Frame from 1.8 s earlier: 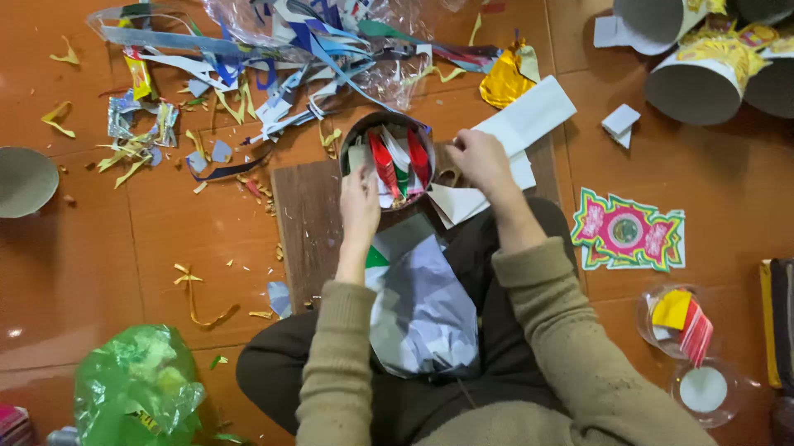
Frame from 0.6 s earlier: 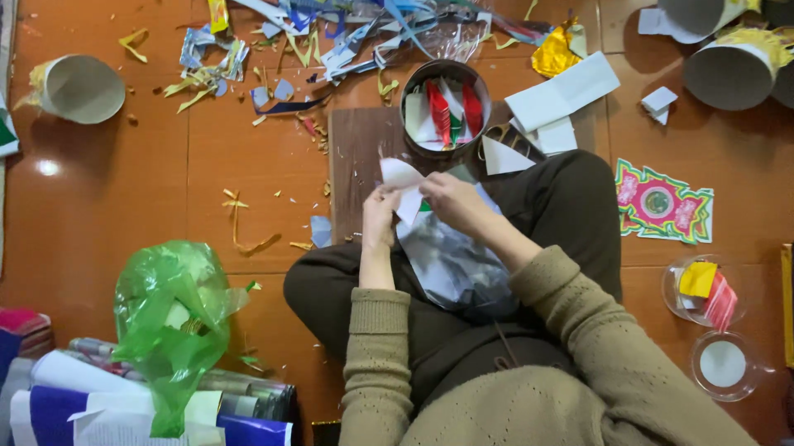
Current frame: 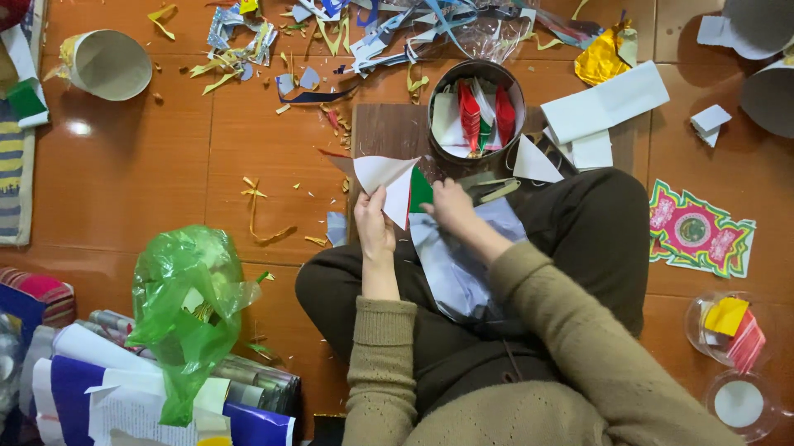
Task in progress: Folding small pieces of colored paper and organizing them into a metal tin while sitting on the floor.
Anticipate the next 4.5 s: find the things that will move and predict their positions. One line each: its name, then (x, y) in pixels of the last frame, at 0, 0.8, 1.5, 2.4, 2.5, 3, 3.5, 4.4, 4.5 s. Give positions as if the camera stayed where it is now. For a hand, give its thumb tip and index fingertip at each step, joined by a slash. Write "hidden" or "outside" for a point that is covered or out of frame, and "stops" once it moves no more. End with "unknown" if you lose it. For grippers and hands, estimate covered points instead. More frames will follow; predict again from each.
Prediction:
green paper triangle: (421, 191) (442, 156) (453, 129) stops
red paper triangle: hidden hidden hidden hidden hidden (413, 191) (406, 182) (404, 196) (387, 191)
white-backed red paper triangle: (387, 183) (402, 186) (442, 241) (433, 223) (431, 241) (423, 242) (424, 218) stops
left hand: (381, 182)/(377, 178) (398, 187)/(391, 171) (440, 228)/(445, 216) (411, 194)/(407, 180) (417, 199)/(419, 183) (419, 196)/(424, 187) (419, 202)/(418, 188) (398, 197)/(402, 195) (381, 196)/(386, 193)
right hand: (424, 209)/(437, 192) (449, 154)/(450, 153) (475, 167)/(424, 187) (448, 216)/(442, 201) (451, 220)/(443, 198) (433, 225)/(433, 197) (536, 408)/(469, 390) (445, 207)/(447, 202) (447, 202)/(450, 203)

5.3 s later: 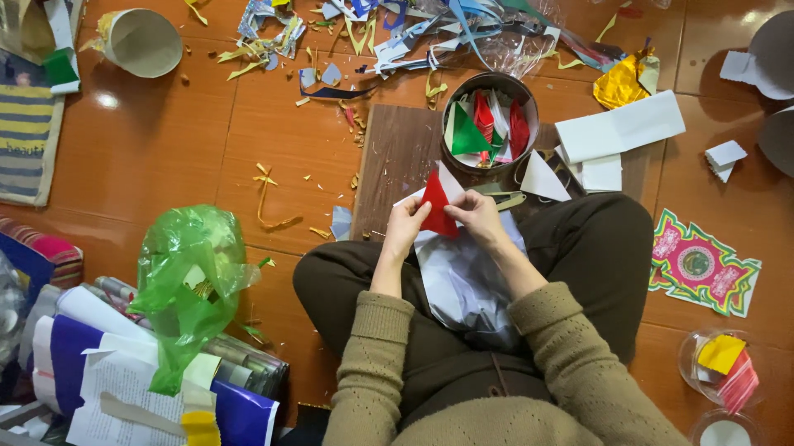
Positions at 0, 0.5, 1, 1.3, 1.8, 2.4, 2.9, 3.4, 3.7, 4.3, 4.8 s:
red paper triangle: (449, 185) (451, 191) (437, 213) (442, 223) (455, 202) (455, 200) (453, 198) (459, 220) (464, 234) (460, 227) (461, 226)
red paper triangle: (435, 206) (418, 200) (428, 184) stops
left hand: (432, 201)/(433, 199) (412, 201)/(411, 195) (435, 194)/(436, 185) (443, 203)/(444, 197) (434, 197)/(436, 186) (441, 196)/(440, 179) (444, 200)/(442, 192) (442, 226)/(451, 219) (457, 227)/(470, 227) (457, 219)/(464, 227) (461, 215)/(465, 234)
right hand: (441, 210)/(445, 208) (453, 195)/(458, 197) (433, 209)/(438, 211) (444, 199)/(452, 191) (464, 183)/(466, 188) (461, 183)/(461, 196) (460, 187)/(459, 192) (478, 205)/(472, 205) (470, 218)/(466, 224) (452, 207)/(455, 209) (456, 196)/(462, 203)

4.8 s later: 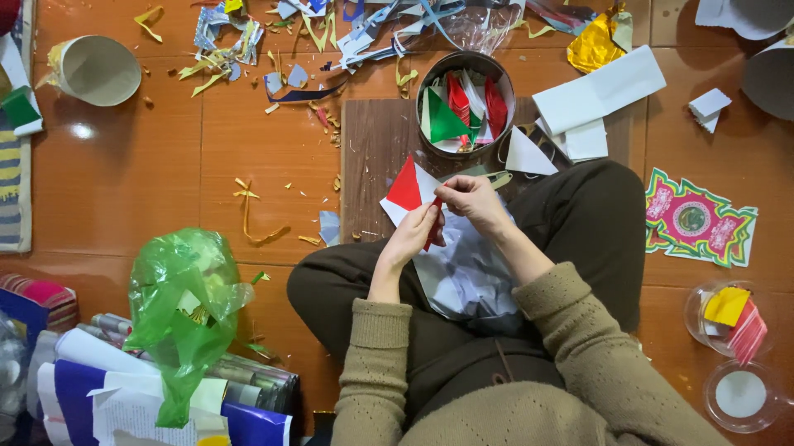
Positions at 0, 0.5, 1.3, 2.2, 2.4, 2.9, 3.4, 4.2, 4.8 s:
red paper triangle: (434, 223) (437, 219) (436, 196) (368, 170) (370, 179) stops
red paper triangle: (404, 186) (404, 186) (404, 186) (405, 182) (406, 187) (419, 197) (428, 200) (444, 206) (448, 205)
left hand: (440, 206)/(447, 226) (438, 208)/(446, 223) (432, 204)/(430, 176) (404, 188)/(385, 172) (404, 188)/(392, 177) (413, 193)/(408, 185) (419, 192)/(417, 187) (432, 201)/(441, 171) (439, 201)/(452, 176)
right hand: (433, 188)/(440, 194) (441, 178)/(445, 179) (444, 172)/(449, 176) (437, 199)/(448, 195) (442, 188)/(446, 188) (448, 184)/(446, 183) (432, 196)/(427, 192) (447, 180)/(454, 178) (451, 176)/(458, 178)

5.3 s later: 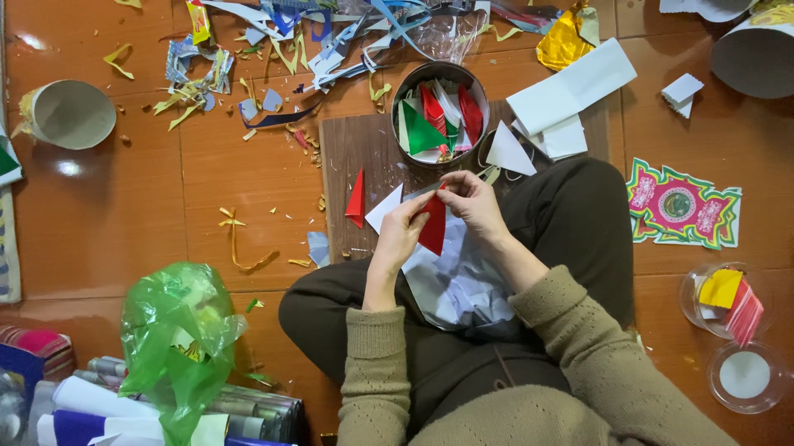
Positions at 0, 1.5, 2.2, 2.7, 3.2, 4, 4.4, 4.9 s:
red paper triangle: (433, 224) (427, 213) (429, 230) (426, 268) (428, 264) (428, 233) (432, 228) (433, 224)
left hand: (428, 215)/(436, 191) (424, 202)/(414, 173) (433, 230)/(438, 219) (422, 268)/(435, 267) (443, 253)/(444, 261) (438, 219)/(441, 233) (437, 211)/(440, 232) (438, 219)/(445, 228)
right hand: (433, 191)/(441, 180) (445, 185)/(448, 180) (458, 222)/(450, 212) (465, 232)/(456, 232) (452, 235)/(438, 240) (433, 198)/(430, 197) (436, 192)/(433, 192) (432, 204)/(435, 205)

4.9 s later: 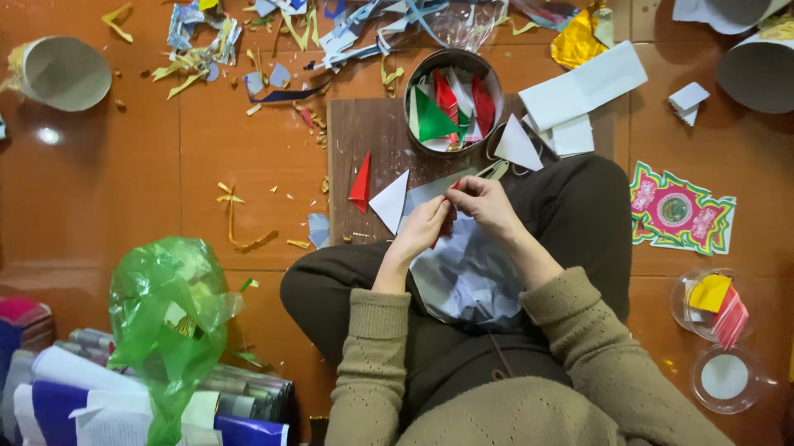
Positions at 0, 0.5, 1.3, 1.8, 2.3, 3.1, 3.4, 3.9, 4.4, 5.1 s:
red paper triangle: (449, 211) (453, 207) (366, 171) (363, 182) stops
white-backed red paper triangle: (391, 201) (391, 201) (391, 201) (400, 180) (410, 187) (424, 208) (424, 213) (432, 222) (429, 221) (430, 208)
left hand: (453, 207)/(457, 216) (447, 212)/(444, 211) (358, 184)/(357, 187) (402, 193)/(390, 181) (402, 192)/(394, 184) (427, 191)/(414, 181) (413, 184)/(414, 186) (419, 188)/(425, 186) (418, 188)/(425, 186) (424, 199)/(417, 184)
right hand: (445, 192)/(448, 194) (462, 176)/(465, 179) (485, 166)/(487, 169) (465, 178)/(468, 181) (455, 187)/(455, 188) (433, 225)/(441, 222) (429, 227)/(439, 224) (429, 205)/(428, 208) (429, 206)/(429, 206) (433, 208)/(431, 200)

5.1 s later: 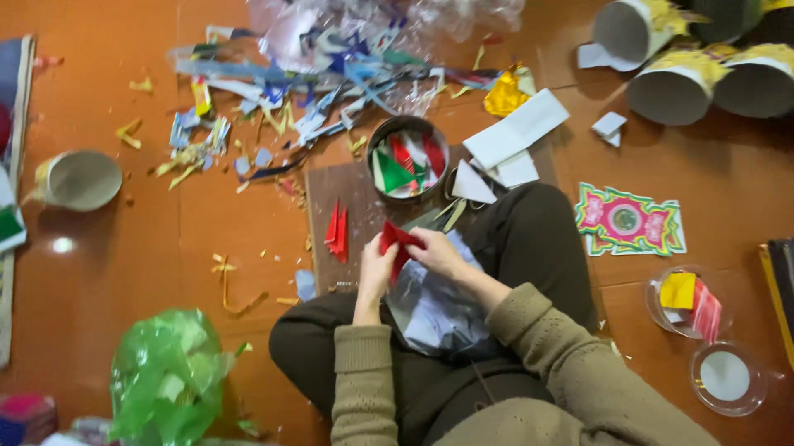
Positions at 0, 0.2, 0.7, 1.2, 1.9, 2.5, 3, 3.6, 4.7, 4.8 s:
white-backed red paper triangle: (397, 245) (399, 240) (412, 237) (450, 189) (431, 206) (420, 227) (401, 228) (405, 253) (409, 266) (411, 266)
red paper triangle: hidden hidden hidden (393, 242) (383, 229) stops
left hand: (398, 242)/(392, 230) (395, 241)/(390, 227) (401, 236)/(403, 228) (378, 241)/(378, 235) (428, 246)/(439, 232) (406, 236)/(411, 227) (401, 237)/(397, 231) (395, 249)/(395, 237) (410, 245)/(409, 232) (412, 247)/(415, 241)
right hand: (407, 249)/(405, 242) (404, 247)/(403, 243) (403, 248)/(400, 243) (453, 190)/(454, 186) (425, 219)/(425, 217) (416, 221)/(419, 224) (427, 217)/(428, 214) (431, 227)/(429, 223) (432, 239)/(428, 239) (433, 239)/(427, 240)

